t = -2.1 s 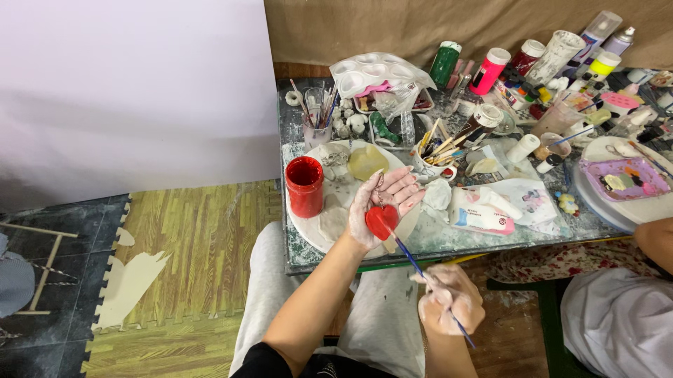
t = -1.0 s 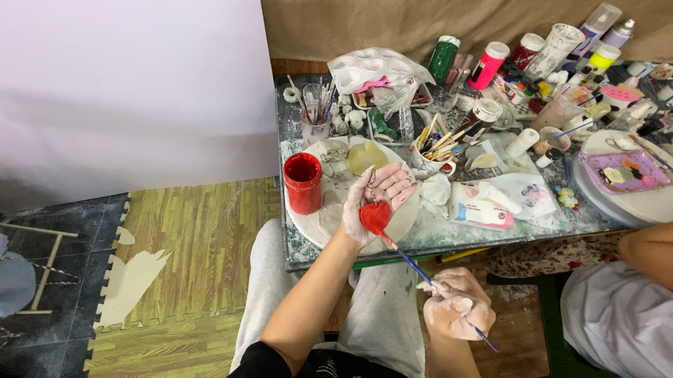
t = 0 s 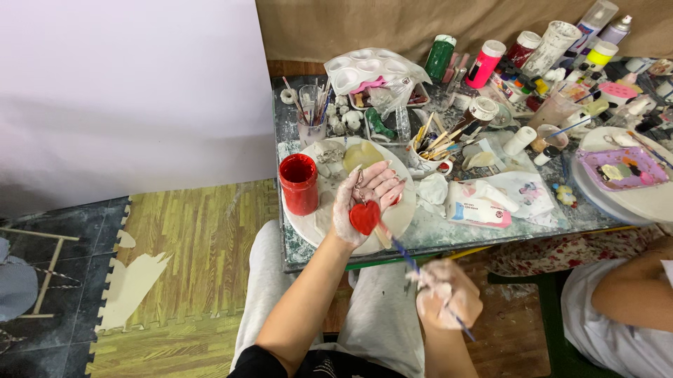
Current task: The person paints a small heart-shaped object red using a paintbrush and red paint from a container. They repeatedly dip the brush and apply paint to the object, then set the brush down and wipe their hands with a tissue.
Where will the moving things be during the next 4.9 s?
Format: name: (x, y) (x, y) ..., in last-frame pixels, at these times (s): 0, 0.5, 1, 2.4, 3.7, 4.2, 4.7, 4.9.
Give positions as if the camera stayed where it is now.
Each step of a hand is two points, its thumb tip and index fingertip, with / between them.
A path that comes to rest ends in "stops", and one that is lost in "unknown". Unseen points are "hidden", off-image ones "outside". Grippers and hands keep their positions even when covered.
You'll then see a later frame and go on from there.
blue-handled paintbrush with red tip: (425, 281) (427, 271) (432, 283) (430, 271) (455, 257) (453, 270) (423, 274) (434, 291)
right hand: (426, 281)/(424, 275) (453, 295)/(427, 275) (421, 279)/(422, 272) (453, 282)/(442, 267) (507, 247)/(472, 259) (484, 261)/(467, 269) (426, 275)/(432, 284) (423, 279)/(431, 281)

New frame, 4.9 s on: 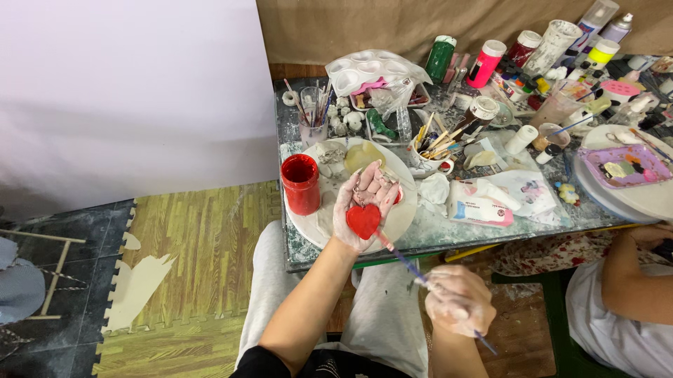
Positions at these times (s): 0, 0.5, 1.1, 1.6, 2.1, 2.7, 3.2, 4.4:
red heart-shaped keychain: (363, 220) (361, 220) (353, 218) (354, 224) (354, 225) (361, 230) (360, 228) (357, 242)
blue-handled paintbrush with red tip: (434, 291) (436, 279) (442, 283) (429, 295) (448, 272) (454, 250) (459, 275) (485, 278)
left hand: (354, 175)/(373, 163) (352, 174)/(369, 159) (349, 179)/(349, 172) (353, 182)/(353, 169) (356, 180)/(361, 164) (361, 182)/(376, 172) (353, 180)/(374, 172) (351, 200)/(398, 206)
right hand: (423, 278)/(431, 280) (440, 288)/(449, 283) (466, 293)/(451, 285) (433, 304)/(432, 295) (490, 275)/(465, 275) (486, 222)/(463, 244) (487, 277)/(476, 278) (523, 294)/(526, 286)

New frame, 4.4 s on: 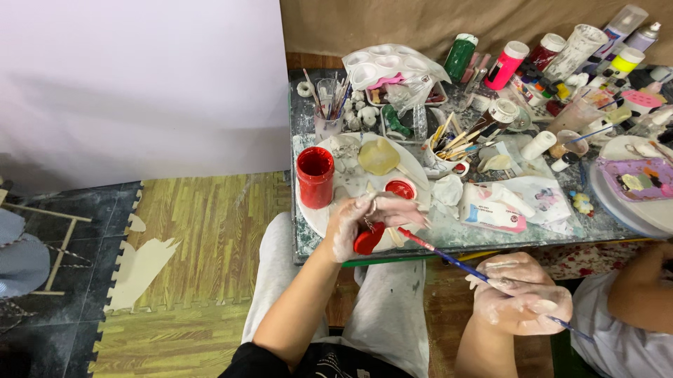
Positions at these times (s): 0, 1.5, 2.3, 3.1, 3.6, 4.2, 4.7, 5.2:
red heart-shaped keychain: (367, 239) (356, 244) (373, 196) (412, 196) (292, 163) (271, 183) (287, 187) (321, 200)
blue-handled paintbrush with red tip: (494, 283) (449, 295) (552, 243) (522, 212) (471, 209) (359, 159) (405, 168) (411, 228)
left hand: (363, 196)/(411, 206) (353, 190)/(378, 205) (380, 171)/(402, 169) (401, 151)/(435, 169) (248, 139)/(291, 129) (224, 165)/(266, 150) (240, 171)/(280, 154) (275, 182)/(314, 164)
right hand: (534, 303)/(536, 294) (452, 317)/(474, 298) (582, 281)/(560, 257) (507, 226)/(504, 227) (458, 193)/(448, 189) (353, 154)/(362, 156) (411, 160)/(413, 160) (420, 228)/(417, 227)

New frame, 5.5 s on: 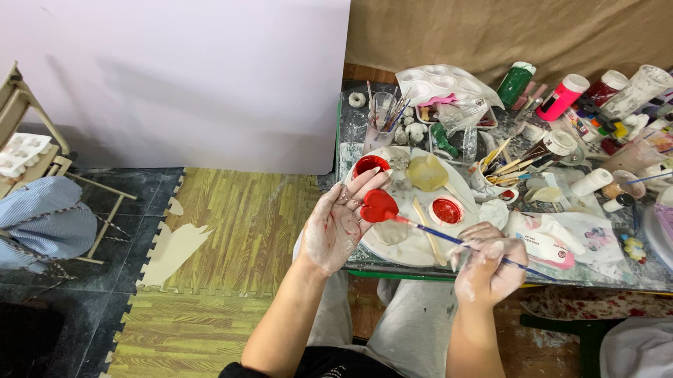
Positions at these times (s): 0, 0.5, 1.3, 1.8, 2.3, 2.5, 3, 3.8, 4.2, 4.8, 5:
red heart-shaped keychain: (379, 207) (383, 208) (384, 209) (387, 211) (390, 216) (389, 216) (392, 219) (417, 227) (419, 213) (419, 221) (433, 211)
blue-handled paintbrush with red tip: (471, 247) (474, 249) (463, 251) (466, 245) (474, 258) (495, 259) (501, 245) (537, 259) (548, 271) (539, 289) (548, 308)
left hand: (336, 183)/(374, 169) (342, 187)/(380, 173) (340, 194)/(376, 176) (342, 195)/(377, 176) (348, 196)/(380, 180) (347, 196)/(379, 180) (352, 198)/(385, 183) (383, 193)/(420, 190) (427, 179)/(453, 192) (425, 167)/(465, 174) (431, 170)/(469, 178)
right hand: (482, 246)/(475, 248) (484, 251)/(477, 253) (486, 246)/(475, 253) (484, 243)/(476, 253) (497, 254)/(490, 258) (510, 253)/(504, 255) (518, 245)/(510, 246) (577, 250)/(554, 266) (593, 267)/(570, 274) (594, 292)/(564, 296) (600, 313)/(574, 315)

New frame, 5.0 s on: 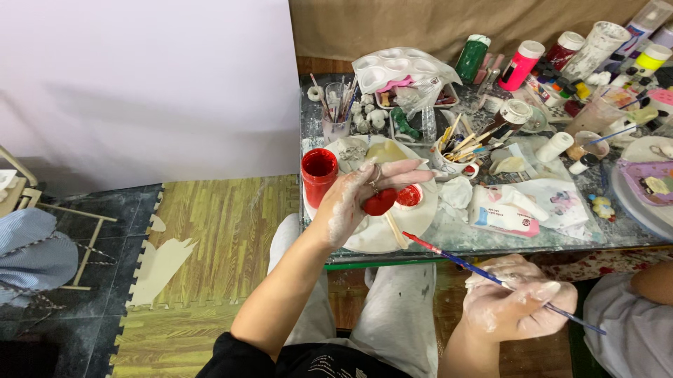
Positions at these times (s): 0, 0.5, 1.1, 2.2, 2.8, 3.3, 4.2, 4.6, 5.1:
red heart-shaped keychain: (380, 202) (375, 211) (380, 217) (306, 202) (284, 218) (295, 225) (317, 226) (322, 225) (329, 228)
blue-handled paintbrush with red tip: (503, 283) (520, 268) (521, 263) (465, 223) (347, 161) (404, 226) (392, 279) (395, 274) (415, 272)
left hand: (369, 162)/(413, 164) (378, 175)/(403, 169) (388, 176)/(432, 204) (281, 154)/(306, 163) (256, 182)/(283, 169) (268, 187)/(286, 174) (286, 190)/(310, 177) (291, 191)/(318, 175) (301, 185)/(324, 173)
right hand: (548, 282)/(529, 286) (563, 267)/(541, 274) (560, 265)/(542, 267) (483, 221)/(477, 223) (338, 152)/(351, 157) (423, 206)/(420, 223) (405, 270)/(404, 273) (423, 272)/(419, 281) (443, 264)/(428, 270)

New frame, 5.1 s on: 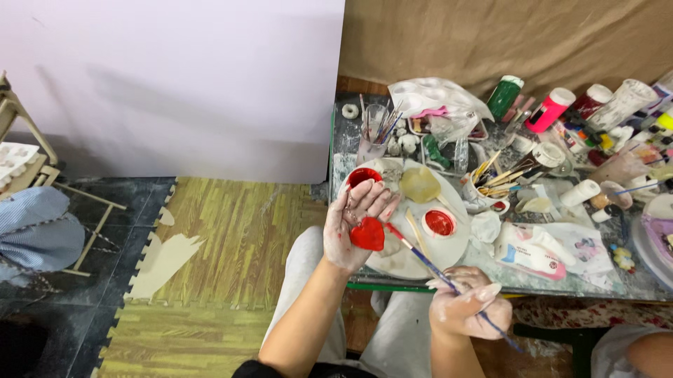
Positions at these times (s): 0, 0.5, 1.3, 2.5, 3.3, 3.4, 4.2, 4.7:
red heart-shaped keychain: (367, 234) (368, 234) (369, 235) (375, 231) (378, 230) stops
blue-handled paintbrush with red tip: (454, 288) (450, 297) (439, 312) (436, 287) (445, 299) (452, 309) (446, 292) (446, 307)
left hand: (343, 189)/(369, 179) (346, 190)/(365, 185) (344, 194)/(369, 186) (350, 191)/(378, 182) (355, 187)/(381, 178) (355, 187)/(382, 178) (362, 188)/(392, 182) (360, 187)/(387, 180)
right hand: (487, 283)/(466, 288) (485, 297)/(465, 300) (468, 304)/(456, 303) (448, 291)/(444, 300) (472, 294)/(465, 302) (477, 303)/(461, 304) (451, 294)/(451, 298) (463, 296)/(450, 302)

